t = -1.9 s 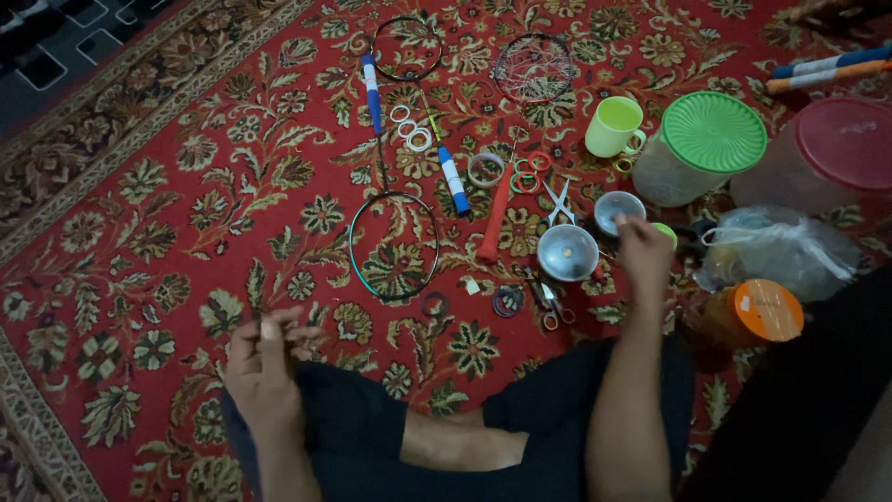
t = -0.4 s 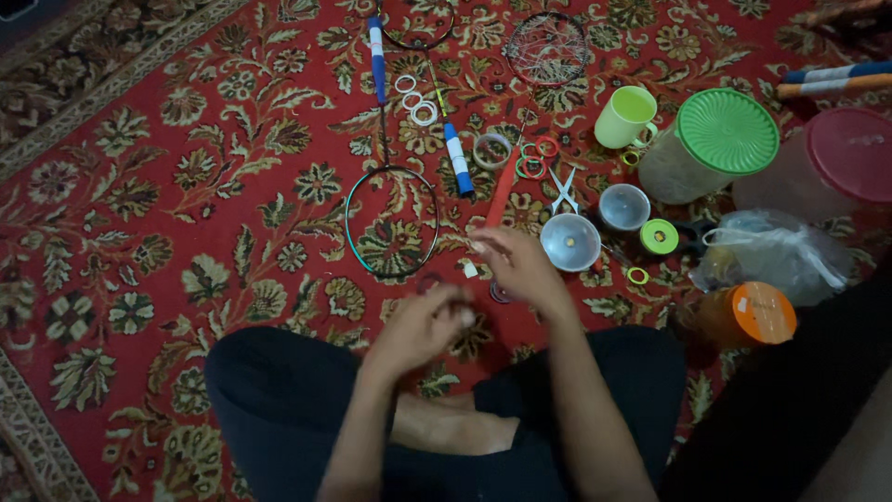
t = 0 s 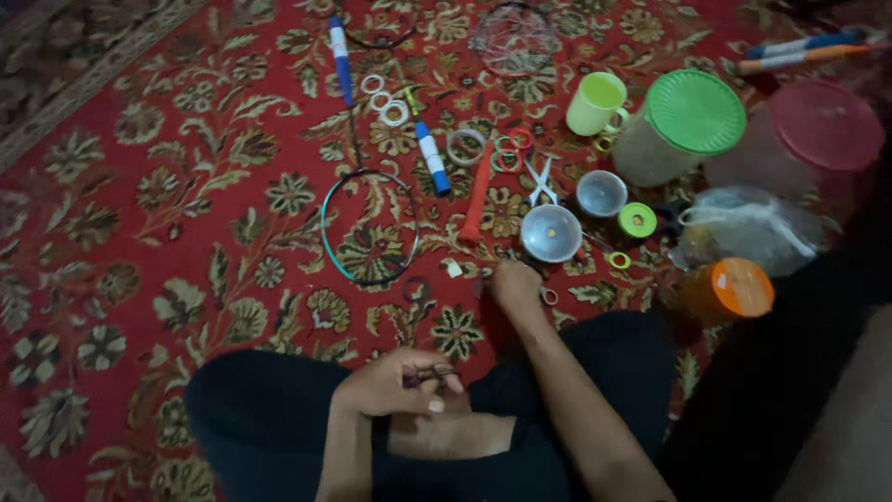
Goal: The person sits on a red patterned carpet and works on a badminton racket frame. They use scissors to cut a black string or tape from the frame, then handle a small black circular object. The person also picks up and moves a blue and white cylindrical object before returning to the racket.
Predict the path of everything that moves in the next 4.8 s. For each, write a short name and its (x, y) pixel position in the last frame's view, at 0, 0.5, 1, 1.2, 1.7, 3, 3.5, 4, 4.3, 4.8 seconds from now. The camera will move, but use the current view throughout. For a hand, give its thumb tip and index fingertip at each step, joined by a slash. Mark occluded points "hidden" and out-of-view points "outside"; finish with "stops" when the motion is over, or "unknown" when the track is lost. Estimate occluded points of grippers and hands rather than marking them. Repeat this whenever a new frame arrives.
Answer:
teal and black badminton racket frame with blue and white grip: (360, 166) (360, 166) (360, 166) (360, 166) (360, 166) (360, 166) (360, 166) (359, 170) (370, 157) (402, 285)
small black tape roll: (519, 263) (552, 234) stops
short black strip of tape: (428, 372) (420, 306) hidden hidden hidden hidden hidden hidden hidden hidden
left hand: (447, 401)/(451, 394) (441, 314)/(440, 303) (320, 293)/(329, 300) (251, 318)/(271, 325) (334, 336)/(339, 323) (193, 353)/(220, 374) (303, 324)/(319, 322) (351, 316)/(355, 318) (341, 311)/(349, 317) (350, 279)/(379, 287)
right hand: (498, 276)/(505, 278) (557, 231)/(577, 224) (472, 282)/(463, 284) (565, 222)/(558, 211) (582, 225)/(580, 187) (579, 224)/(580, 230) (474, 243)/(479, 239) (414, 230)/(423, 231) (445, 184)/(450, 175) (516, 204)/(508, 182)

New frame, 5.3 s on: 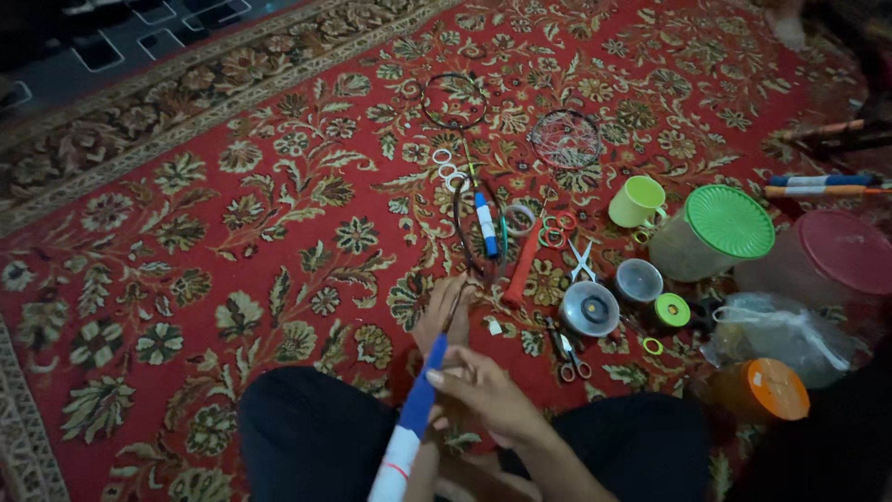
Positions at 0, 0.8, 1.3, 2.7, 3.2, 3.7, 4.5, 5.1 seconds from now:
teal and black badminton racket frame with blue and white grip: (467, 279) (435, 292) (377, 267) (397, 294) (386, 275) (274, 328) (81, 326) (515, 417)
left hand: (468, 295)/(469, 278) (445, 296)/(451, 293) (386, 279)/(394, 279) (414, 302)/(407, 306) (397, 286)/(398, 288) (293, 325)/(294, 321) (125, 318)/(120, 322) (514, 408)/(524, 410)
right hand: (432, 375)/(429, 365) (520, 419)/(502, 412) (601, 335)/(592, 321) (606, 344)/(601, 326) (599, 377)/(593, 364) (496, 339)/(493, 331) (350, 426)/(312, 402) (502, 359)/(484, 371)

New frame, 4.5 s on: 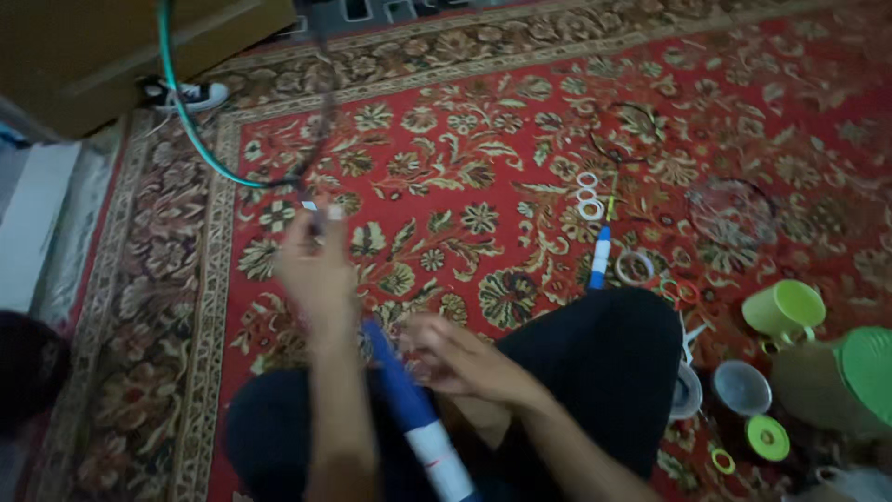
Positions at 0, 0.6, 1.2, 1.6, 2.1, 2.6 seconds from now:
teal and black badminton racket frame with blue and white grip: (307, 202) (555, 406) (546, 385) (529, 398) stops
left hand: (337, 207)/(332, 209) (556, 415)/(565, 423) (519, 415)/(524, 413) (518, 413)/(522, 408) (516, 409)/(522, 406) (522, 409)/(512, 386)
right hand: (428, 353)/(409, 323) (566, 372)/(545, 375) (561, 349)/(545, 370) (542, 363)/(528, 375) (541, 366)/(525, 380) (541, 370)/(523, 380)

